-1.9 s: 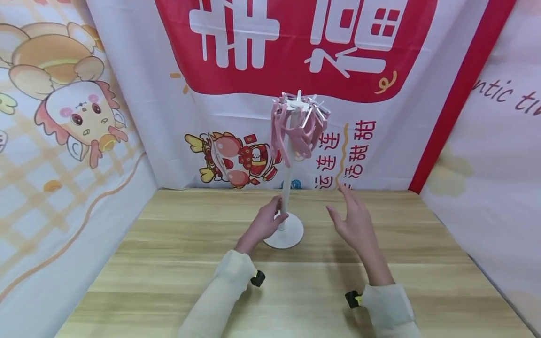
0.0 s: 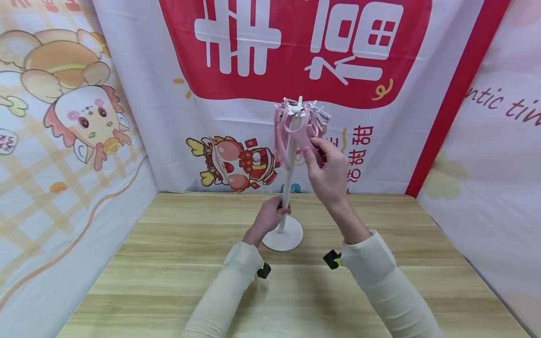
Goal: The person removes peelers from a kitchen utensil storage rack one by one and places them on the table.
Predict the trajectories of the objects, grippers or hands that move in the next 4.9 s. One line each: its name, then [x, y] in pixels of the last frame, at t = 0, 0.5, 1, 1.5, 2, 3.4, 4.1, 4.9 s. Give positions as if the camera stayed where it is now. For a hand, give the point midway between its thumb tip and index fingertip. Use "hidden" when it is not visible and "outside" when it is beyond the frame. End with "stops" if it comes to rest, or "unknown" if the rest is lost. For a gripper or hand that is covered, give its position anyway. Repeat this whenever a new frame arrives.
pink Y-shaped peeler: [301, 137] [306, 133] [311, 131] [314, 132] [317, 147] [336, 203] [339, 225] [337, 241]
right hand: [301, 143] [307, 138] [310, 137] [313, 138] [315, 154] [331, 207] [335, 229] [335, 246]

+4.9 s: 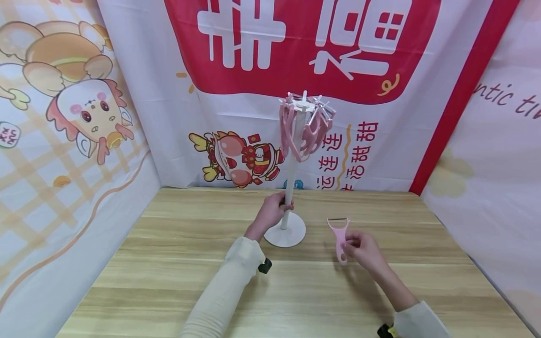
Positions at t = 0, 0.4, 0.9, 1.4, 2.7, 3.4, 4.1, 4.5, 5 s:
pink Y-shaped peeler: [340, 238] [338, 248] [337, 253] stops
right hand: [338, 243] [336, 250] [335, 255] [336, 253] [321, 202] [312, 165] [309, 143] [306, 136] [305, 137]

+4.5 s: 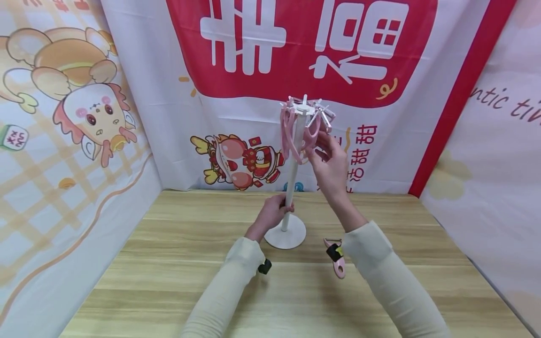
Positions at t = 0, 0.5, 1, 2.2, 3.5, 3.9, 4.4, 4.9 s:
pink Y-shaped peeler: [311, 137] [311, 137] [312, 134] [326, 144] [347, 191] [352, 202] [357, 215] [358, 226]
right hand: [306, 139] [305, 139] [307, 137] [313, 146] [337, 187] [344, 199] [348, 211] [351, 222]

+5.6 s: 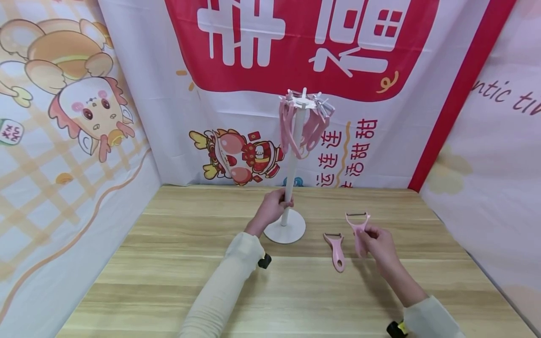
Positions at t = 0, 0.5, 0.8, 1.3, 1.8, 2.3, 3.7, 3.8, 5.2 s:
pink Y-shaped peeler: [359, 233] [361, 243] [362, 248] [363, 250] stops
right hand: [353, 230] [357, 238] [359, 240] [365, 241] [362, 233] [347, 213] [321, 134] [320, 132] [318, 125]

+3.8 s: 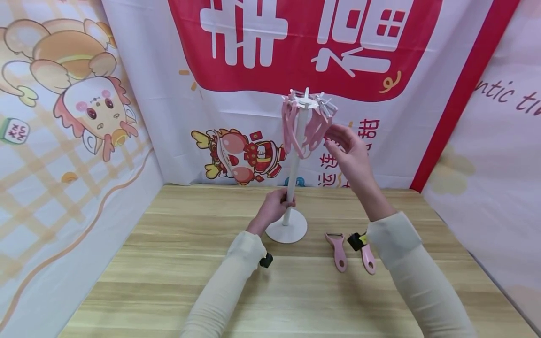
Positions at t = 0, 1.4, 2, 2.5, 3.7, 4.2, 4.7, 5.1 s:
pink Y-shaped peeler: [321, 128] [325, 127] [334, 121] [336, 125] [350, 154] [355, 163] [359, 176] [366, 185]
right hand: [323, 132] [320, 125] [327, 120] [331, 123] [342, 155] [347, 163] [351, 176] [358, 184]

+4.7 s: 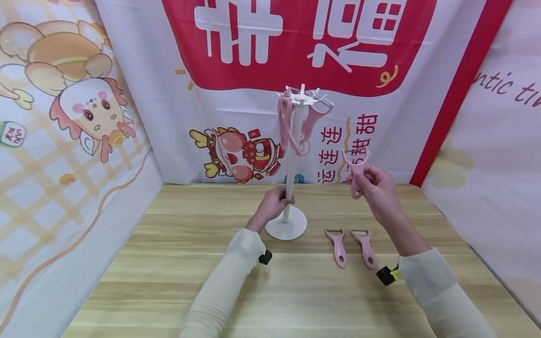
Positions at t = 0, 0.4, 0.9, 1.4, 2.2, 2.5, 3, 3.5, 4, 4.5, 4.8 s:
pink Y-shaped peeler: [357, 172] [364, 181] [372, 194] [374, 214] [385, 235] [385, 241] [386, 246] stops
right hand: [349, 172] [355, 180] [364, 195] [368, 212] [382, 232] [383, 236] [383, 240] [385, 241] [384, 232] [360, 196] [341, 184]

